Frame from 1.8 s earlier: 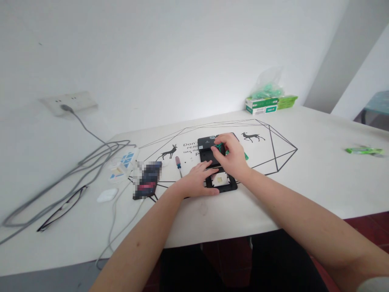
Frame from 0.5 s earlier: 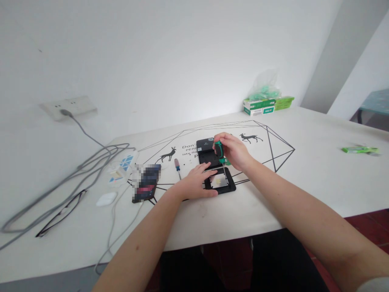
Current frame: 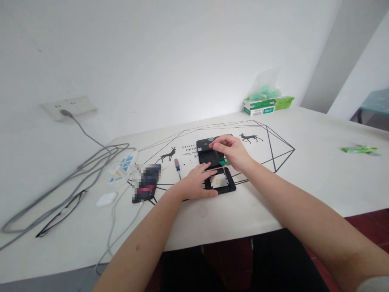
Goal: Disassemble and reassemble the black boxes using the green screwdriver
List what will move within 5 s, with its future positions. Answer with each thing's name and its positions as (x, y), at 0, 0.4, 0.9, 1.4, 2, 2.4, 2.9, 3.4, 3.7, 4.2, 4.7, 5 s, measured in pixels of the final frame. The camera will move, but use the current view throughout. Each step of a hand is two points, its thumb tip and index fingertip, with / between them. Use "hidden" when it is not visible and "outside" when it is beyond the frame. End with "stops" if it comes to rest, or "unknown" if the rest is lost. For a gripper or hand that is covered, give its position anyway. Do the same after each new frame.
right hand: (213, 145)/(215, 145) (217, 138)/(213, 145) (219, 136)/(215, 142) (214, 141)/(215, 144) (211, 148)/(214, 145) (225, 143)/(221, 142) (228, 138)/(227, 141) (224, 143)/(224, 143) (229, 140)/(223, 141) (228, 138)/(226, 137) (222, 145)/(220, 141) (227, 141)/(220, 142)

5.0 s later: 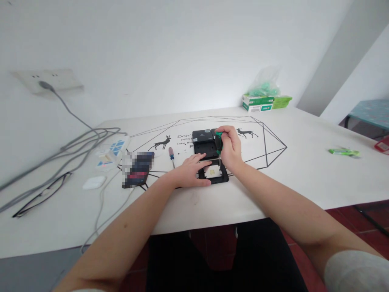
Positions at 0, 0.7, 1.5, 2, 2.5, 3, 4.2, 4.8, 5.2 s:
green and black screwdriver: (219, 145) (219, 142) (216, 137) (232, 126) (248, 136) (243, 142) stops
silver metal plate: (213, 171) (213, 171) (213, 171) (213, 171) (213, 171) (213, 171) (231, 163) stops
left hand: (210, 185)/(210, 163) (211, 185)/(210, 163) (210, 166)/(209, 167) (186, 151)/(188, 151) (174, 151)/(178, 147) (201, 166)/(200, 154) (199, 167)/(200, 157) (192, 158)/(191, 151) (195, 161)/(198, 155)
right hand: (224, 133)/(217, 133) (223, 132)/(217, 129) (217, 129)/(223, 125) (229, 126)/(231, 121) (246, 135)/(247, 132) (217, 156)/(217, 152) (227, 169)/(227, 161) (232, 143)/(238, 140) (224, 158)/(227, 148)

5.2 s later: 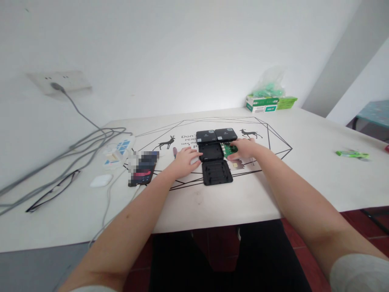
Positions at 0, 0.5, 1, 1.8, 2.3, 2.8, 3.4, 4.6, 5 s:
green circuit board: (230, 150) (228, 150) (221, 138) (203, 146) (207, 146) (209, 148) (210, 151) stops
left hand: (199, 161)/(202, 156) (199, 163)/(203, 158) (200, 157)/(200, 149) (197, 150)/(194, 143) (203, 157)/(200, 144) (203, 157)/(201, 152) (203, 158)/(202, 155) stops
right hand: (228, 158)/(231, 148) (238, 156)/(235, 158) (227, 141)/(226, 143) (208, 151)/(214, 151) (213, 148)/(215, 144) (212, 156)/(214, 151) (213, 159)/(219, 157) (214, 158)/(223, 158) (216, 158)/(218, 150)

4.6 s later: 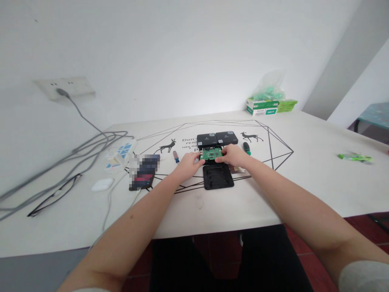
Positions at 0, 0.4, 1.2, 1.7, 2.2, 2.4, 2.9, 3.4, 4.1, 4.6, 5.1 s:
green and black screwdriver: (246, 148) (246, 148) (246, 145) (246, 143) (214, 147) (212, 148) (207, 149) (211, 144) (243, 133) (244, 153) (242, 151)
left hand: (203, 161)/(203, 158) (202, 160)/(203, 159) (197, 157)/(200, 153) (183, 157)/(186, 156) (181, 156)/(186, 153) (182, 155)/(187, 154) (185, 155)/(188, 155) (189, 155)/(188, 151) (194, 158)/(195, 160) (193, 161)/(195, 162) (191, 161)/(193, 161)
right hand: (215, 161)/(224, 162) (216, 161)/(218, 153) (230, 143)/(231, 143) (241, 144)/(243, 145) (214, 149)/(219, 144) (210, 151)/(213, 146) (210, 152)/(208, 146) (217, 143)/(216, 140) (235, 126)/(240, 132) (236, 158)/(235, 153) (242, 178)/(240, 171)

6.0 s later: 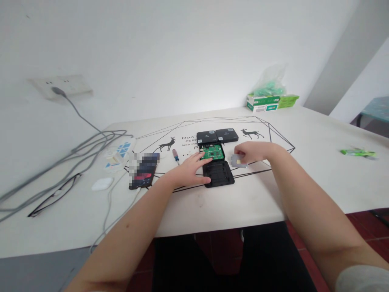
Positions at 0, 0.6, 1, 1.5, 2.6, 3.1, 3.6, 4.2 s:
green and black screwdriver: (242, 148) (242, 148) (242, 148) (242, 148) (209, 148) (211, 146) (218, 138) (218, 139)
silver metal plate: (238, 161) (218, 172) stops
left hand: (210, 181)/(210, 160) (209, 183)/(211, 170) (209, 184)/(211, 170) (209, 178)/(211, 170) (182, 153)/(188, 152) (186, 156)/(190, 155) (193, 154)/(195, 147) (193, 151)/(198, 150)
right hand: (244, 164)/(240, 160) (220, 171)/(216, 168) (218, 171)/(217, 168) (220, 171)/(219, 170) (209, 149)/(212, 145) (211, 146)/(214, 143) (219, 132)/(225, 137) (220, 133)/(226, 137)

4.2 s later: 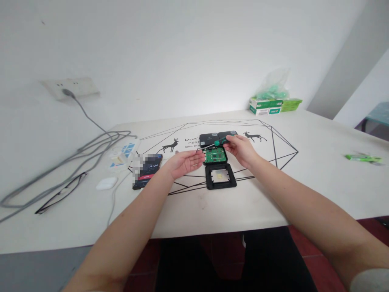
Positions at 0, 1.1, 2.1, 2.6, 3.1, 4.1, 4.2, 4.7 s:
green and black screwdriver: (221, 141) (223, 142) (223, 142) (223, 137) (217, 143) (212, 147) (213, 147) (210, 149)
left hand: (197, 152)/(201, 152) (204, 160)/(205, 162) (208, 163)/(206, 165) (209, 162)/(208, 163) (212, 168)/(214, 169) (209, 172)/(213, 171) (209, 172)/(213, 172) (210, 171)/(214, 175)
right hand: (224, 136)/(229, 140) (224, 140)/(224, 135) (225, 138)/(225, 131) (222, 141)/(226, 124) (219, 148)/(214, 128) (215, 150)/(209, 133) (215, 150)/(209, 132) (214, 153)/(206, 135)

